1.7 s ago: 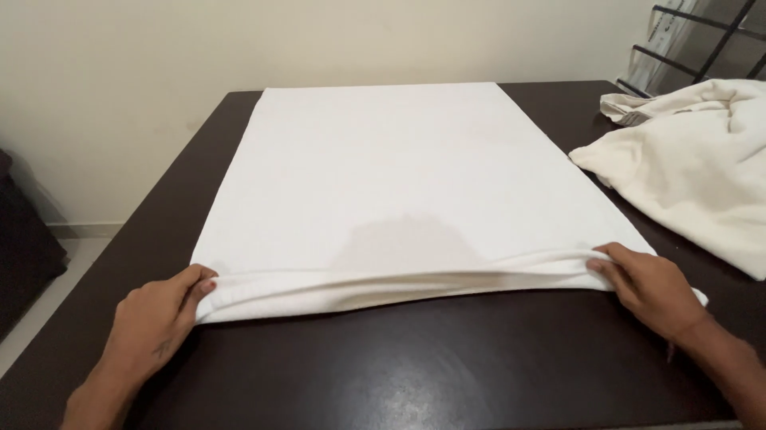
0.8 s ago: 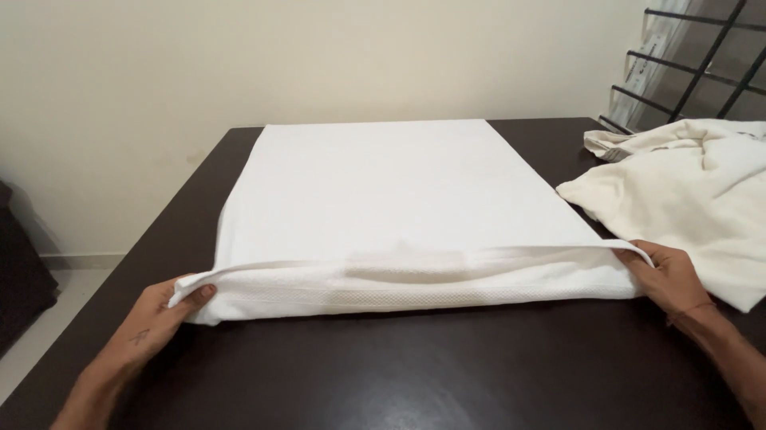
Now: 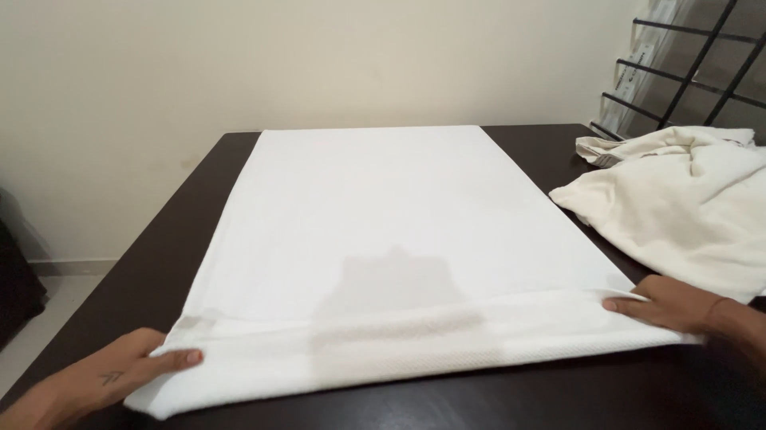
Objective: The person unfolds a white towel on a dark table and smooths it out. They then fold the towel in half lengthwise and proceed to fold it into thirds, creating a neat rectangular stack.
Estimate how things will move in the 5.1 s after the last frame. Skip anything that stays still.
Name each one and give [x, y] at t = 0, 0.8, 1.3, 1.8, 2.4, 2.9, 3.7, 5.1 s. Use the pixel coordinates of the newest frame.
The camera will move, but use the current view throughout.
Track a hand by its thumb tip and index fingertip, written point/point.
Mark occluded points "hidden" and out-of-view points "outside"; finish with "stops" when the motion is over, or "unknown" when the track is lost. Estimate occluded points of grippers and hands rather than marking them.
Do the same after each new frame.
white towel: [389, 251] [390, 239] [395, 225] [389, 218] [388, 214] [394, 218] [394, 220] [398, 253]
left hand: [198, 347]/[161, 374] [204, 278]/[199, 289] [229, 239]/[212, 239] [233, 234]/[230, 230] [220, 256]/[189, 252] [203, 290]/[170, 299] [173, 297]/[163, 280] [157, 364]/[142, 351]
right hand: [607, 306]/[648, 325] [590, 264]/[604, 264] [562, 217]/[580, 225] [562, 210]/[570, 204] [552, 214]/[570, 208] [586, 247]/[614, 252] [628, 259]/[630, 246] [662, 330]/[667, 317]

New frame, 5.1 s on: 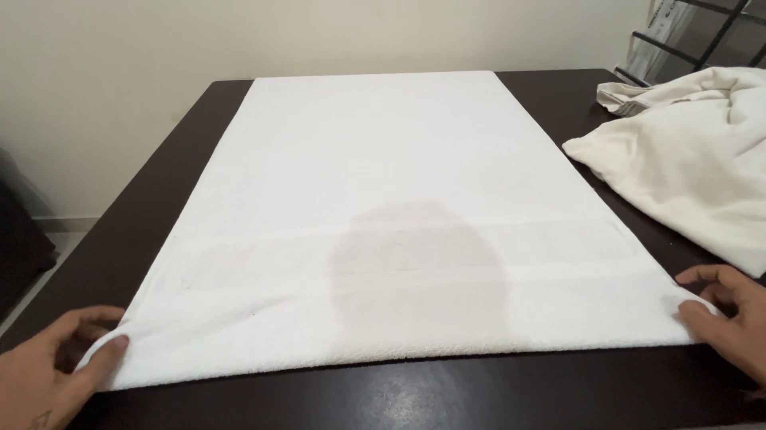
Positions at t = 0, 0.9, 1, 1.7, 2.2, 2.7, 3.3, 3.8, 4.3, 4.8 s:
white towel: [389, 221] [381, 224] [383, 213] [388, 200] [387, 197] [386, 223] [388, 222] [387, 203] [387, 182] [390, 183]
left hand: [124, 340]/[109, 326] [120, 220]/[142, 197] [128, 196]/[143, 168] [188, 250]/[153, 252] [169, 267]/[147, 273] [148, 305]/[113, 323] [202, 256]/[163, 233] [197, 211]/[194, 189] [239, 185]/[203, 157] [227, 191]/[189, 180]
right hand: [682, 308]/[689, 293] [640, 186]/[631, 183] [636, 171]/[625, 162] [598, 226]/[626, 218] [623, 235]/[642, 233] [639, 268]/[659, 266] [621, 234]/[646, 225] [607, 195]/[595, 182] [560, 167]/[569, 149] [571, 176]/[592, 164]

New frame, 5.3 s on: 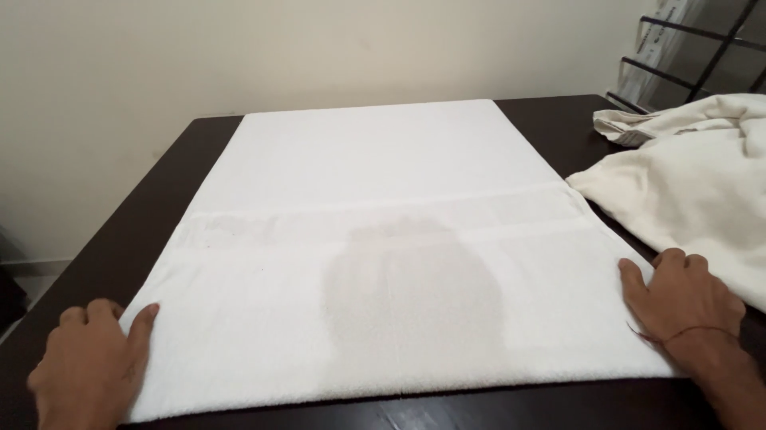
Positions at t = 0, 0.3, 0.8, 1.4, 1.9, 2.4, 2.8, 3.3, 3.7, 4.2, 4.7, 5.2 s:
white towel: [385, 248] [381, 247] [380, 250] [381, 264] [377, 259] [374, 239] [377, 227] [374, 234] [369, 242] [376, 244] [377, 255] [375, 257]
left hand: [146, 316]/[101, 331] [124, 334]/[78, 365] [115, 386]/[86, 383] [145, 335]/[106, 359] [156, 291]/[155, 272] [134, 210]/[146, 192] [202, 228]/[176, 200] [171, 257]/[141, 264] [137, 295]/[101, 311] [120, 342]/[92, 349] [93, 397]/[69, 386] [166, 309]/[146, 302]
right hand: [623, 268]/[667, 277] [640, 282]/[688, 300] [662, 305]/[707, 335] [635, 279]/[657, 250] [606, 243]/[592, 232] [596, 191]/[583, 173] [550, 192]/[556, 170] [577, 214]/[589, 207] [596, 230]/[625, 226] [637, 274]/[669, 273] [673, 312]/[693, 316] [618, 250]/[642, 246]

